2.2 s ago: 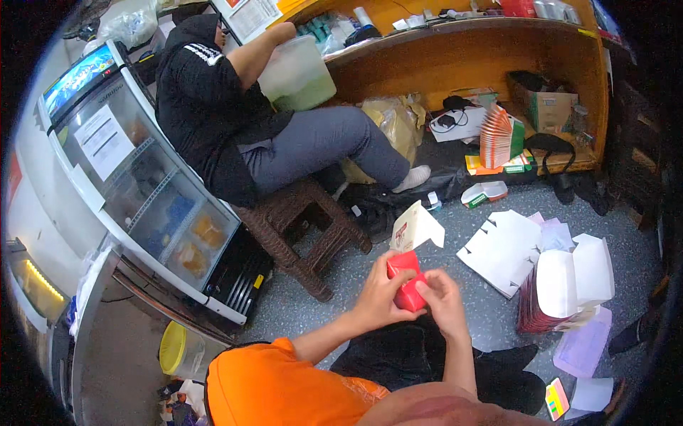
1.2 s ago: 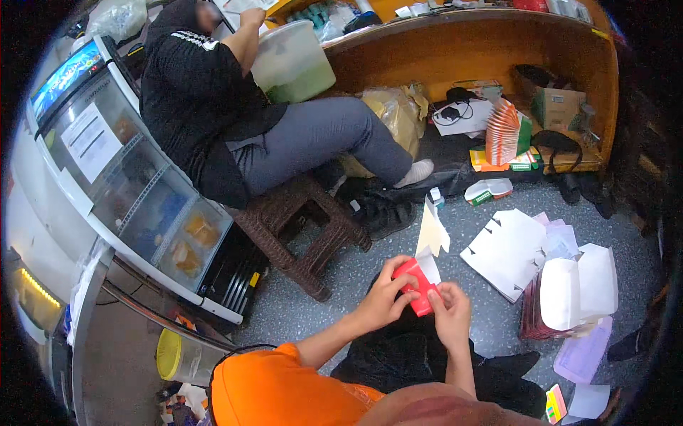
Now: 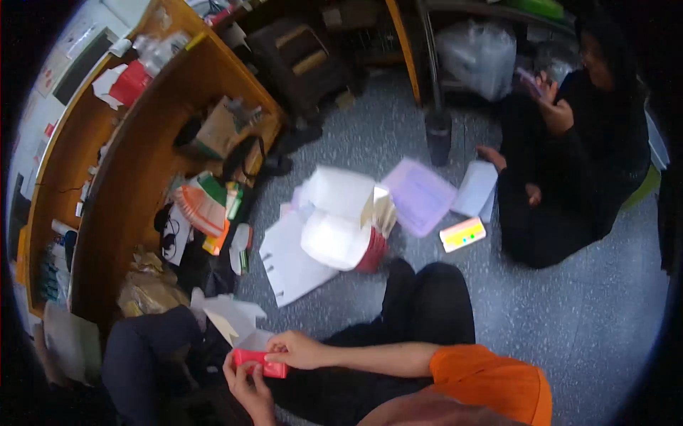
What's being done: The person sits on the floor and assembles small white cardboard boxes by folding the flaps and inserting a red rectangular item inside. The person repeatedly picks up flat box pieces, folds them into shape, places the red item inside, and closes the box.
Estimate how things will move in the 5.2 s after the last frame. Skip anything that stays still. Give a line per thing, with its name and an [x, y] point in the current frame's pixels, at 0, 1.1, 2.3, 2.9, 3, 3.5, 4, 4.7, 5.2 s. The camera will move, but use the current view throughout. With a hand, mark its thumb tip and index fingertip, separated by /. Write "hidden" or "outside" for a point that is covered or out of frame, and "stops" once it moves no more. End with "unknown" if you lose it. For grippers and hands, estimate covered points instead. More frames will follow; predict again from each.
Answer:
red and white cardboard food box: [250, 345] [259, 350] [269, 352] [263, 344] [265, 346] [273, 363] [283, 371] [286, 366] [281, 335]
left hand: [256, 363]/[253, 362] [263, 363]/[259, 360] [280, 366]/[267, 355] [291, 361]/[262, 350] [299, 363]/[262, 349] [291, 373]/[264, 358] [284, 377]/[266, 367] [277, 369]/[269, 370] [233, 365]/[235, 367]
right hand: [266, 355]/[268, 353] [278, 353]/[280, 350] [282, 349]/[284, 347] [281, 348]/[277, 337] [279, 348]/[274, 335] [275, 356]/[269, 355] [280, 368]/[271, 362] [275, 361]/[274, 358] [329, 377]/[322, 321]

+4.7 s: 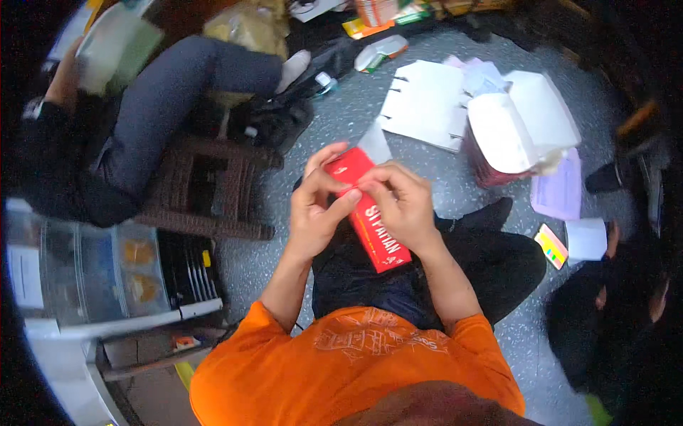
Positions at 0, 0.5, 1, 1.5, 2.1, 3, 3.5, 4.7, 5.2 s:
red and white cardboard food box: [368, 199] [393, 164] [414, 147] [381, 165] [400, 140] [503, 124] [502, 122] [509, 127] [508, 127]
left hand: [356, 194]/[345, 188] [308, 153]/[303, 156] [404, 179]/[403, 165] [384, 180]/[393, 189] [436, 202]/[429, 202] [487, 167]/[486, 156] [485, 164]/[485, 158] [491, 103]/[494, 82] [420, 136]/[424, 119]
right hand: [362, 185]/[362, 181] [399, 249]/[436, 188] [416, 196]/[450, 139] [390, 202]/[390, 184] [426, 200]/[438, 142] [495, 180]/[503, 172] [494, 178]/[494, 173] [501, 179]/[509, 161] [501, 183]/[504, 163]

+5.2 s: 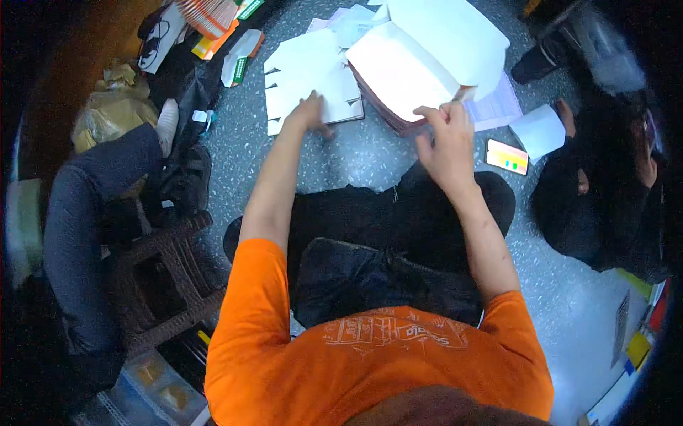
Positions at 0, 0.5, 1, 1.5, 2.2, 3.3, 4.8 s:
red and white cardboard food box: [309, 78] [297, 62] [312, 196] [301, 209] [324, 209] [326, 220] [334, 253]
left hand: [322, 115]/[319, 95] [264, 83]/[260, 78] [338, 277]/[344, 257] [340, 203]/[359, 217] [350, 196]/[357, 186] [341, 285]/[353, 270] [347, 283]/[329, 253]
right hand: [427, 133]/[421, 111] [431, 135]/[426, 109] [334, 253]/[336, 225] [360, 277]/[355, 211] [407, 199]/[401, 188] [431, 175]/[415, 179] [313, 245]/[328, 245]

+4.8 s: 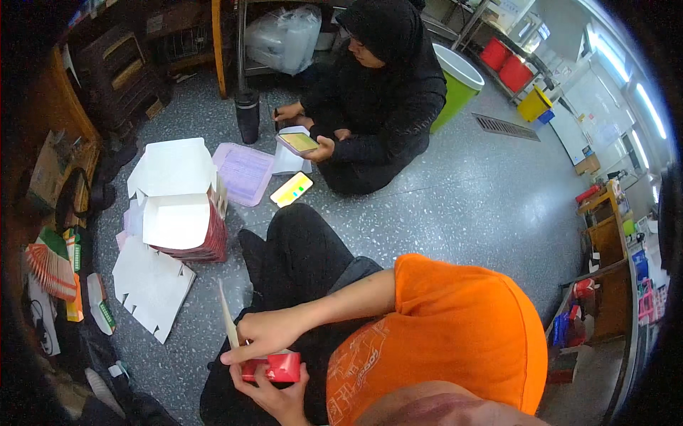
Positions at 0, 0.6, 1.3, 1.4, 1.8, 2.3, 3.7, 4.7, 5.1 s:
red and white cardboard food box: [259, 357] [260, 358] [228, 332] [228, 330] [238, 347] [260, 373] [252, 345] [300, 342] [301, 346]
left hand: [297, 366]/[257, 361] [281, 377]/[242, 381] [296, 371]/[265, 367] [291, 361]/[284, 368] [302, 370]/[294, 373] [267, 375]/[279, 393] [266, 354]/[262, 353] [298, 352]/[271, 355] [309, 356]/[289, 350]
right hand: [237, 363]/[251, 357] [260, 369]/[251, 365] [252, 306]/[244, 298] [253, 302]/[244, 300] [261, 335]/[251, 339] [275, 360]/[259, 360] [274, 323]/[257, 329] [309, 311]/[285, 310] [305, 332]/[293, 331]

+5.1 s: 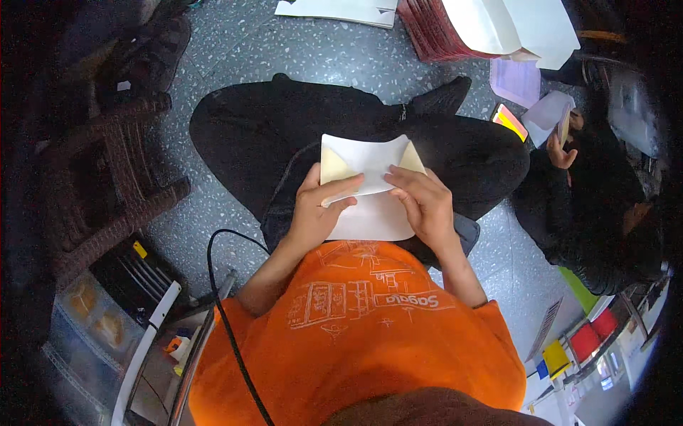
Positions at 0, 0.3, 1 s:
red and white cardboard food box: [369, 191] [367, 184] [529, 13]
left hand: [355, 199]/[359, 175] [346, 191]/[351, 170] outside
right hand: [391, 193]/[390, 178] [392, 186]/[396, 162] [500, 64]/[561, 43]

